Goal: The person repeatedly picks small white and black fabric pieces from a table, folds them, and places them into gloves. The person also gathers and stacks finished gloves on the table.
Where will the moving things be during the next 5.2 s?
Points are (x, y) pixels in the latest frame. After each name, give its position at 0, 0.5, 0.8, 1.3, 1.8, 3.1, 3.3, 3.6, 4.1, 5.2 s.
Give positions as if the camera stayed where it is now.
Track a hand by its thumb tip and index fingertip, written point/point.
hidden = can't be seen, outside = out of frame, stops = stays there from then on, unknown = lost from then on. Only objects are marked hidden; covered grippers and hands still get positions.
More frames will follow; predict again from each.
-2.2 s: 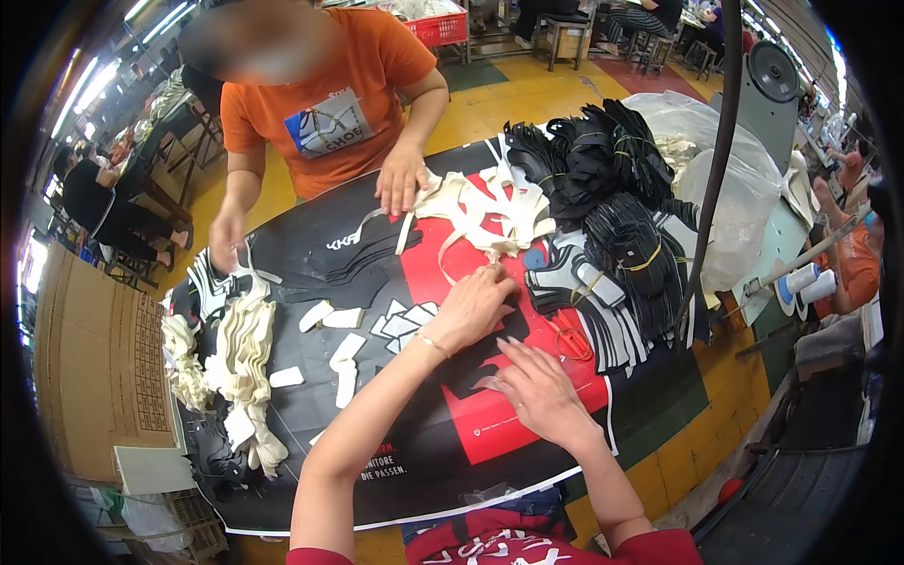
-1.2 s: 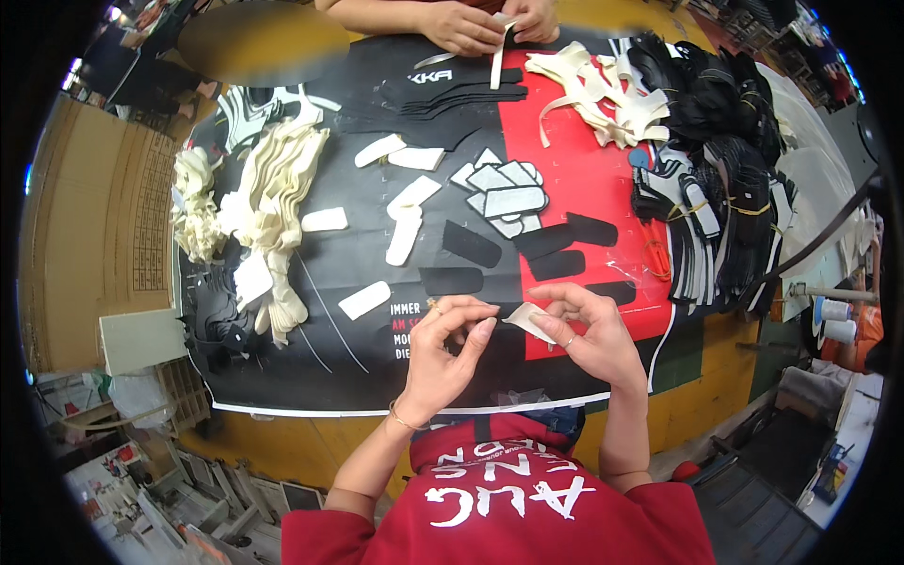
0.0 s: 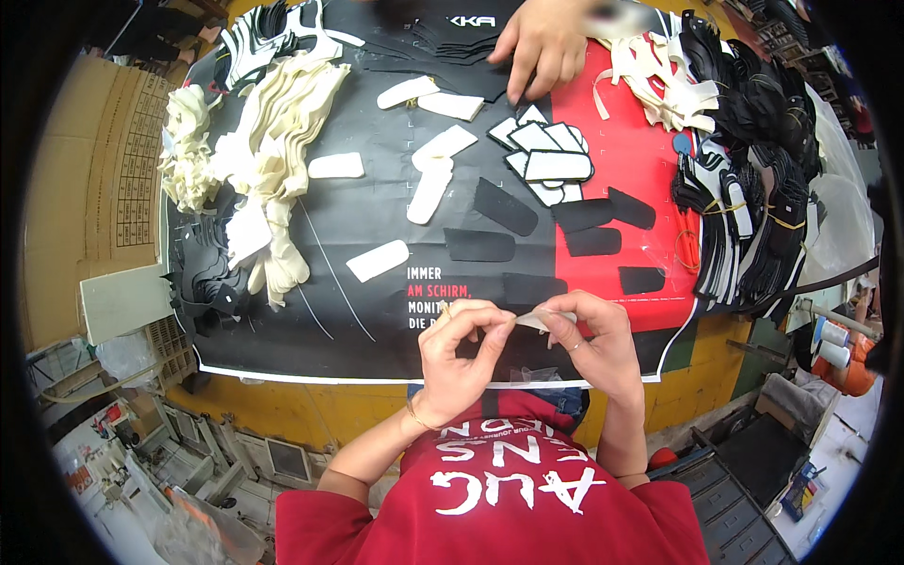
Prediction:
thin translucent white piece: (534, 322) (545, 305) (630, 219) (620, 152) stops
white fabric tab: hidden hidden hidden hidden hidden (533, 308) (537, 296) (534, 286) stops
cream layered fabric tab: (451, 106) (451, 106) (451, 106) (451, 106) (435, 115) (379, 280) stops
left hand: (503, 325)/(502, 316) (509, 316)/(507, 293) (434, 240)/(413, 212) (456, 184)/(444, 165) (416, 105)/(418, 102) (421, 299)/(417, 270) (495, 318)/(506, 289) stops
right hand: (544, 315)/(541, 307) (551, 305)/(551, 301) (635, 223)/(632, 220) (627, 158)/(634, 141) (631, 198)/(641, 179) (539, 301)/(532, 271) (535, 290)/(537, 255) (533, 280)/(536, 247) stops

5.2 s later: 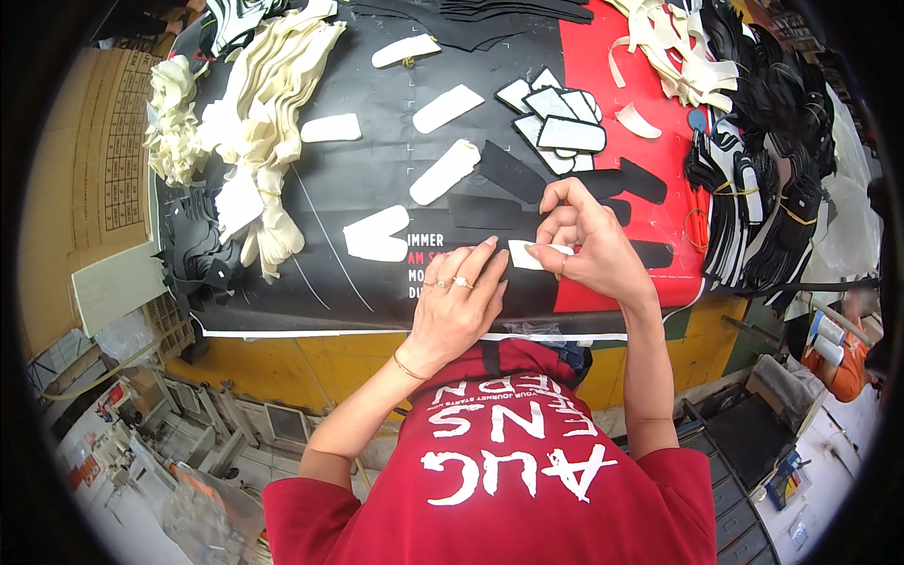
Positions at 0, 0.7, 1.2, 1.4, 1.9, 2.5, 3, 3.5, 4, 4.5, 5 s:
black fabric tab: (533, 253) (537, 256) (535, 254) (533, 253) (529, 255) (544, 263) (585, 135) (568, 103) stops
white fabric tab: (537, 254) (536, 256) (533, 255) (531, 254) (527, 254) (544, 262) (585, 135) (568, 103) stops
cream layered fabric tab: (377, 249) (377, 249) (377, 249) (377, 249) (377, 249) (377, 249) (377, 249) (372, 246) (414, 295) (459, 282) (469, 277)
left hand: (491, 286)/(503, 255) (484, 289)/(515, 254) (482, 287)/(509, 256) (482, 289)/(508, 254) (491, 286)/(513, 253) (502, 274)/(522, 234) (386, 248)/(362, 218) (378, 251)/(346, 226) (387, 293)/(395, 276) (472, 312)/(483, 298) (467, 305)/(475, 299)
right hand: (534, 248)/(548, 213) (549, 252)/(572, 222) (564, 252)/(583, 239) (551, 262)/(564, 249) (505, 305)/(539, 248) (531, 272)/(556, 241) (573, 158)/(606, 138) (396, 261)/(388, 235) (438, 288)/(435, 267) (488, 322)/(483, 292) (497, 326)/(486, 292)

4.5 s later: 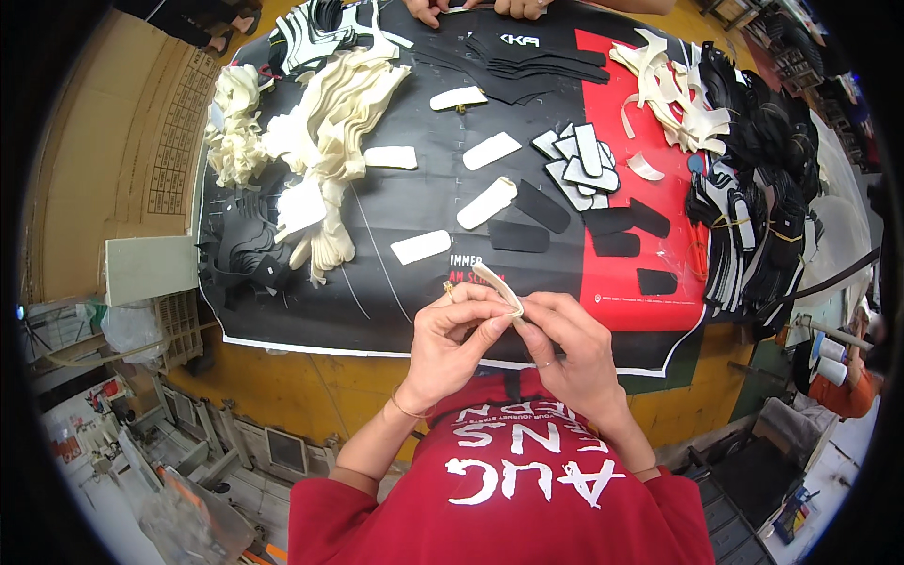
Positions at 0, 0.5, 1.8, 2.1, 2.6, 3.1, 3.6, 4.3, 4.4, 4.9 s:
cream layered fabric tab: (500, 288) (508, 285) (532, 285) (535, 284) (549, 292) (521, 309) (527, 316) (527, 306) (530, 310) (536, 308)
right hand: (520, 329)/(517, 302) (528, 333)/(519, 303) (533, 337)/(536, 324) (531, 338)/(533, 324) (536, 335)/(537, 327) (556, 349)/(554, 341) (544, 348)/(549, 330) (547, 319)/(545, 323) (546, 321)/(545, 323) (537, 333)/(545, 323)

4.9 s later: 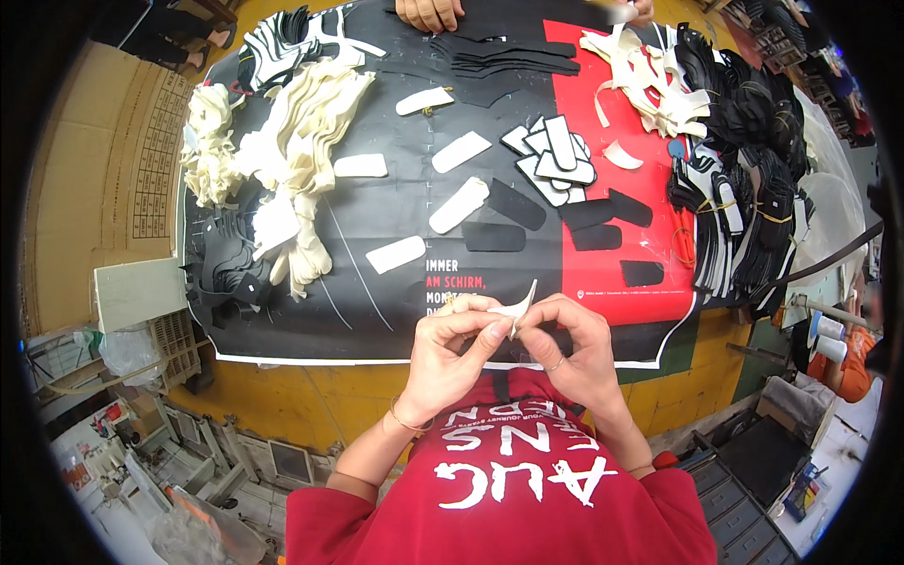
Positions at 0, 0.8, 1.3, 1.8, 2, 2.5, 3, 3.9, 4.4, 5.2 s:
cream layered fabric tab: (514, 309) (372, 275) (366, 269) stops
white fabric tab: hidden (655, 342) (567, 314) (557, 312) (555, 314) (539, 284) (537, 282) (534, 281) (532, 278) (531, 271)
black fabric tab: (493, 236) (493, 236) (501, 241) (531, 267) (531, 267) (528, 279) (527, 278) (531, 277) stops
left hand: (504, 329)/(511, 320) (367, 278)/(363, 281) (518, 314)/(504, 253) (527, 324)/(522, 301) (523, 316)/(524, 310) (492, 299)/(502, 272) (492, 301)/(504, 273) (488, 302)/(511, 268) (481, 298)/(509, 266) (482, 299)/(500, 266)
right hand: (516, 335)/(524, 324) (672, 340)/(659, 349) (576, 319)/(566, 300) (545, 311)/(555, 262) (539, 309)/(548, 264) (532, 277)/(532, 277) (530, 271)/(530, 271) (530, 270)/(528, 271) (557, 276)/(573, 266) (487, 323)/(508, 268)

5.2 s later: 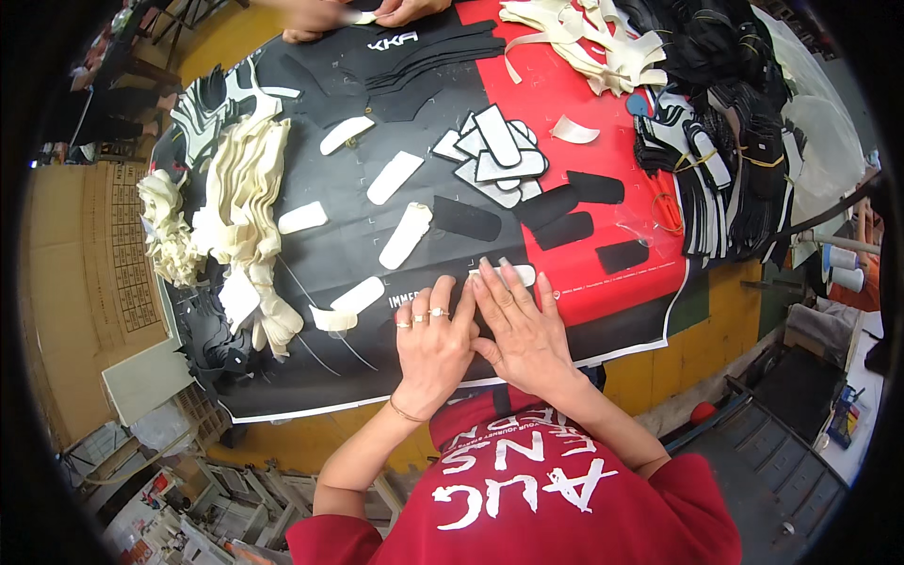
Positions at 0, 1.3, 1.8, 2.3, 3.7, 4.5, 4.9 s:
cream layered fabric tab: (333, 319) (333, 319) (317, 333) (340, 314) stops
white fabric tab: (506, 277) (512, 150) (498, 161) stops
black fabric tab: (506, 277) (512, 150) (498, 161) stops
cream fabric tab: (357, 297) (357, 297) (378, 295) (449, 323) (463, 328) (477, 326) (482, 329)
left hand: (460, 317)/(469, 281) (361, 315)/(324, 288) (340, 322)/(313, 307) (426, 325)/(417, 304) (465, 355)/(466, 341) (472, 353)/(472, 342) (480, 356)/(479, 340)
right hand: (470, 342)/(478, 281) (506, 172)/(541, 114) (387, 310)/(379, 285) (445, 328)/(446, 309) (491, 359)/(485, 342) (496, 358)/(491, 344) (500, 357)/(495, 346)

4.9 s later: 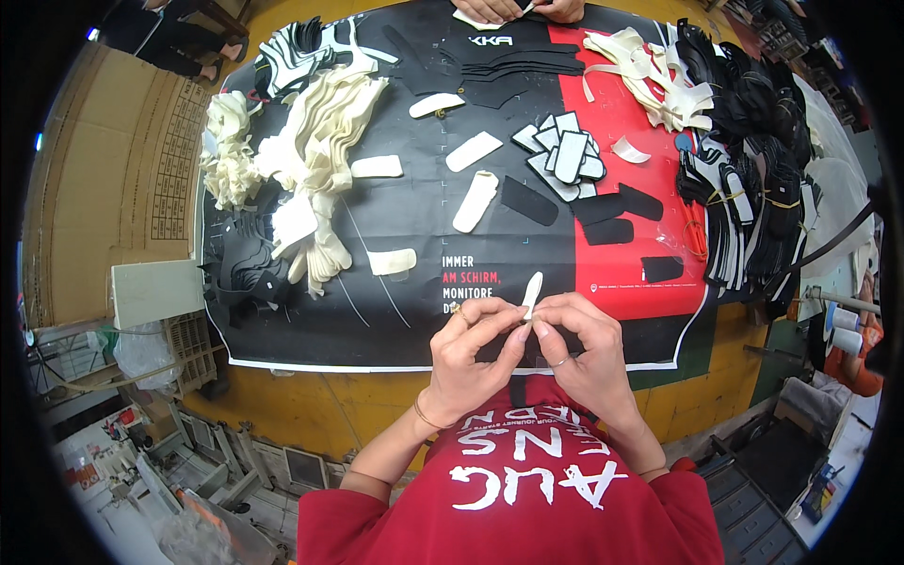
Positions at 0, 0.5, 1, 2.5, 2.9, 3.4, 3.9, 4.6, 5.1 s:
cream layered fabric tab: (393, 261) (393, 261) (393, 261) (393, 261) (392, 270) (383, 275) (432, 278) (459, 282) (462, 283)
cream fabric tab: (531, 295) (524, 309) (530, 329) (412, 230) (418, 223) stops
left hand: (519, 325)/(523, 308) (497, 311)/(503, 306) (506, 330)/(516, 325) (370, 271)/(366, 251) (397, 278)/(383, 265) (361, 284)/(361, 269) (451, 308)/(447, 289) (468, 304)/(478, 291) (473, 304)/(478, 295)
right hand: (539, 327)/(536, 317) (538, 337)/(538, 329) (527, 341)/(525, 331) (424, 237)/(425, 221) (412, 274)/(400, 249) (420, 204)/(412, 183) (459, 311)/(455, 286) (493, 313)/(487, 291) (492, 312)/(491, 293)

